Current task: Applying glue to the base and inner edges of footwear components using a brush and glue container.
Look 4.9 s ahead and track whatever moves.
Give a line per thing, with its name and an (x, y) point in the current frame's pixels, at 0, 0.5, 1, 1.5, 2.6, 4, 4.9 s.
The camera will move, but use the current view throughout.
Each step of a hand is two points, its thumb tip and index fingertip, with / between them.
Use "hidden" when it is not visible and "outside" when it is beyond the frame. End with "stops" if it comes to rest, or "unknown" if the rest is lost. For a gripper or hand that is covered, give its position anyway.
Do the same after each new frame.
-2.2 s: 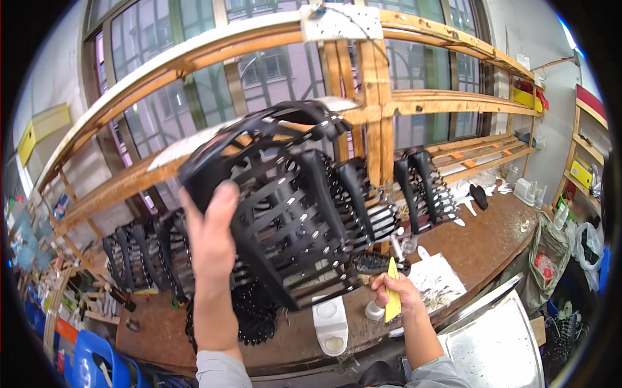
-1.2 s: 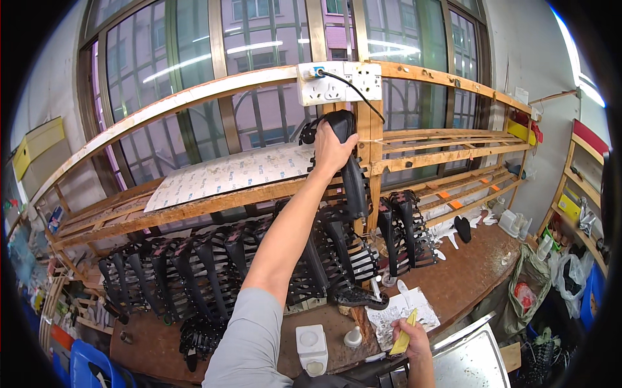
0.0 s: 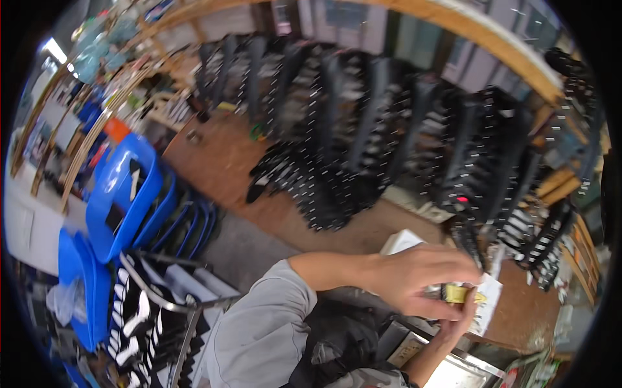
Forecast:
yellow glue brush: (459, 294) (370, 309) (366, 320) (369, 309) (374, 310) (384, 334) (313, 339)
black studded gladiator sandal: (306, 189) (306, 189) (304, 175) (293, 183) (258, 202) (286, 302) (305, 320)
left hand: (450, 309)/(477, 271) (250, 174)/(267, 175) (250, 168)/(262, 168) (235, 194)/(238, 192) (216, 185)/(217, 183) (268, 327)/(272, 323) (282, 341)/(287, 339)
right hand: (475, 291)/(467, 285) (382, 305)/(376, 300) (374, 319)/(370, 312) (379, 304)/(373, 300) (382, 308)/(376, 303) (391, 322)/(387, 316) (305, 347)/(308, 336)

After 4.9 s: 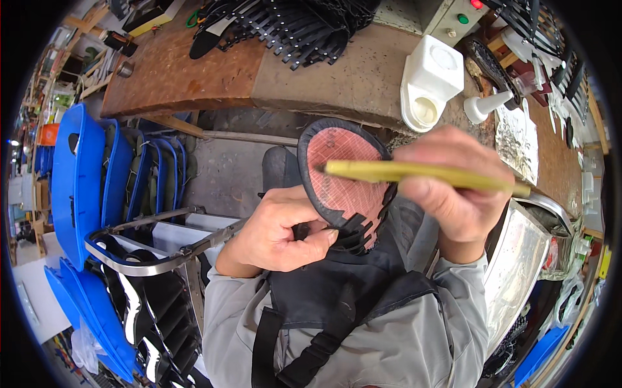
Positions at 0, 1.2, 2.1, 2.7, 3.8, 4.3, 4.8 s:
yellow glue brush: (418, 175) (434, 187) (441, 187) (437, 190) (434, 198) (426, 193) (421, 187)
black studded gladiator sandal: (347, 186) (367, 189) (382, 188) (374, 194) (374, 204) (366, 198) (364, 197)
left hand: (327, 233)/(335, 222) (328, 218)/(328, 208) (319, 214)/(326, 202) (327, 223)/(314, 202) (337, 225)/(327, 179) (335, 206)/(330, 200) (348, 210)/(357, 194)
right hand: (403, 207)/(402, 171) (405, 187)/(395, 183) (412, 179)/(422, 188) (407, 190)/(423, 204) (407, 205)/(429, 217) (398, 202)/(425, 211) (391, 198)/(423, 204)

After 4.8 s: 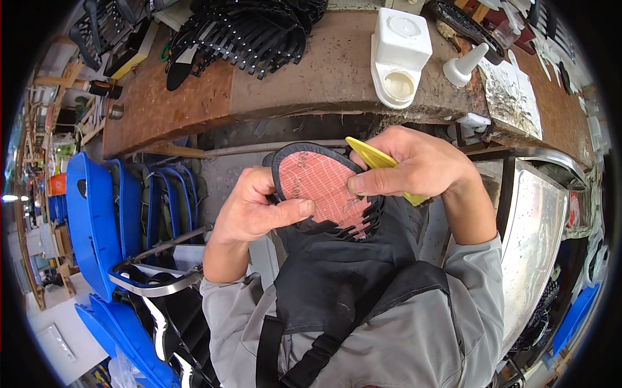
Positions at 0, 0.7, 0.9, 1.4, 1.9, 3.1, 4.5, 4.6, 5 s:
yellow glue brush: (386, 169) (407, 178) (386, 179) (424, 187) (427, 181) (437, 150) (421, 93) (415, 94) (413, 103)
black studded gladiator sandal: (326, 192) (286, 153) (289, 154) (302, 185) (318, 190) (336, 151) (306, 135) (307, 133) (313, 137)
left hand: (313, 208)/(322, 190) (225, 158)/(231, 155) (224, 161)/(228, 164) (284, 258)/(268, 216) (310, 261)/(306, 237) (320, 218)/(310, 172) (290, 157)/(296, 159) (289, 155)/(293, 159) (294, 157)/(299, 160)
right hand: (353, 187)/(393, 186) (383, 214)/(402, 151) (363, 214)/(382, 149) (388, 207)/(406, 155) (399, 199)/(406, 152) (413, 174)/(412, 128) (418, 93)/(417, 88) (413, 96)/(412, 90) (413, 105)/(412, 95)

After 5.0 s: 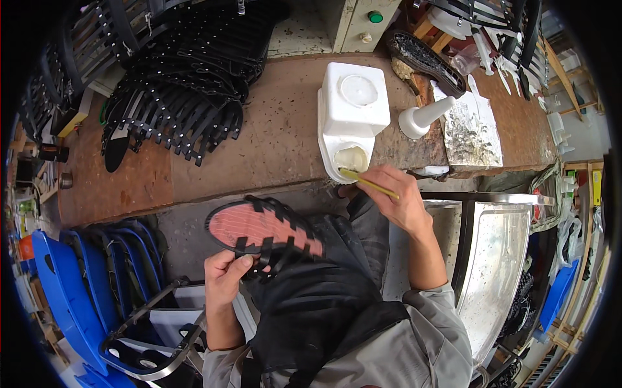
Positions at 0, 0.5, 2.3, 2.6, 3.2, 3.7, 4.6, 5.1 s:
yellow glue brush: (368, 182) (405, 194) (328, 258) (335, 294) (360, 359) (387, 368) (345, 259) (338, 236)
black studded gladiator sandal: (264, 233) (264, 251) (273, 274) (266, 287) (280, 291) (285, 298) (231, 279) (256, 270)
left hand: (249, 259)/(255, 259) (279, 284)/(283, 275) (276, 311)/(275, 300) (286, 323)/(284, 310) (297, 326)/(297, 323) (303, 338)/(292, 329) (237, 329)/(237, 321) (260, 304)/(272, 268)
right hand: (369, 184)/(367, 174) (410, 182)/(397, 176) (330, 257)/(317, 239) (337, 294)/(324, 272) (366, 361)/(363, 358) (389, 368)/(382, 363) (324, 297)/(317, 231) (329, 264)/(330, 218)

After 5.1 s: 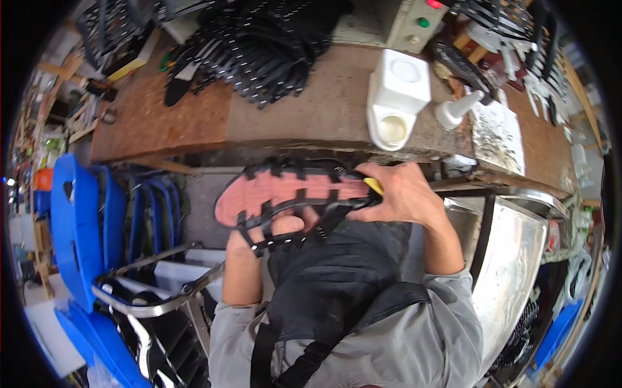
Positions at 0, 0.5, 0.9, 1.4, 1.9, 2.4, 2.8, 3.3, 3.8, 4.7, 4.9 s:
yellow glue brush: (373, 185) (405, 137) (410, 141) (397, 172) (414, 234) (456, 168) (395, 186) (403, 223) (410, 253) (427, 248) (399, 249)
black studded gladiator sandal: (294, 199) (304, 178) (298, 181) (300, 198) (302, 215) (294, 200) (290, 199) (292, 221) (286, 238) (281, 258) (288, 242)
left hand: (294, 223)/(310, 199) (317, 193)/(320, 186) (303, 183)/(318, 181) (308, 189)/(339, 198) (306, 211)/(333, 215) (310, 221)/(320, 218) (318, 232)/(330, 219) (325, 214)/(328, 212) (325, 250)/(331, 230) (306, 318)/(326, 291) (287, 269)/(305, 231)
right hand: (361, 210)/(367, 169) (400, 139)/(399, 133) (403, 146)/(400, 142) (391, 187)/(386, 179) (414, 246)/(407, 239) (459, 164)/(445, 156) (364, 225)/(368, 166) (401, 238)/(392, 217) (410, 255)/(404, 246) (409, 266)/(378, 244) (385, 268)/(362, 256)

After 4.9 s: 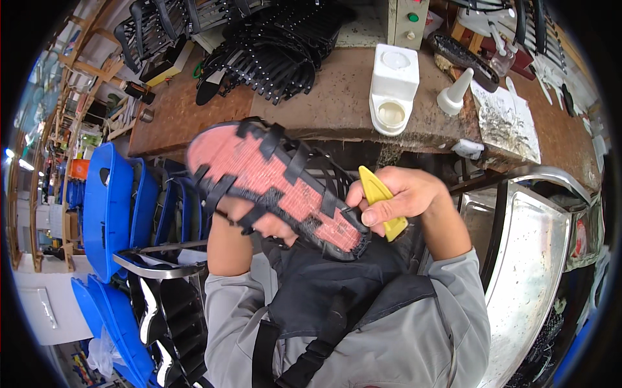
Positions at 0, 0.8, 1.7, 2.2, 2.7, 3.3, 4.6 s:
yellow glue brush: (382, 204) (416, 113) (413, 130) (350, 146) (338, 191) (326, 207) (379, 204)
black studded gladiator sandal: (277, 189) (307, 125) (319, 120) (327, 123) (317, 133) (317, 158) (331, 226)
left hand: (278, 221)/(295, 184) (311, 164)/(281, 142) (322, 154)/(296, 130) (328, 186)/(289, 149) (322, 202)/(281, 162) (318, 224)/(282, 174) (314, 264)/(324, 202)
right hand: (366, 219)/(347, 211) (411, 110)/(404, 111) (411, 125)/(409, 130) (346, 148)/(345, 139) (330, 195)/(330, 178) (316, 219)/(316, 200) (367, 221)/(355, 213)

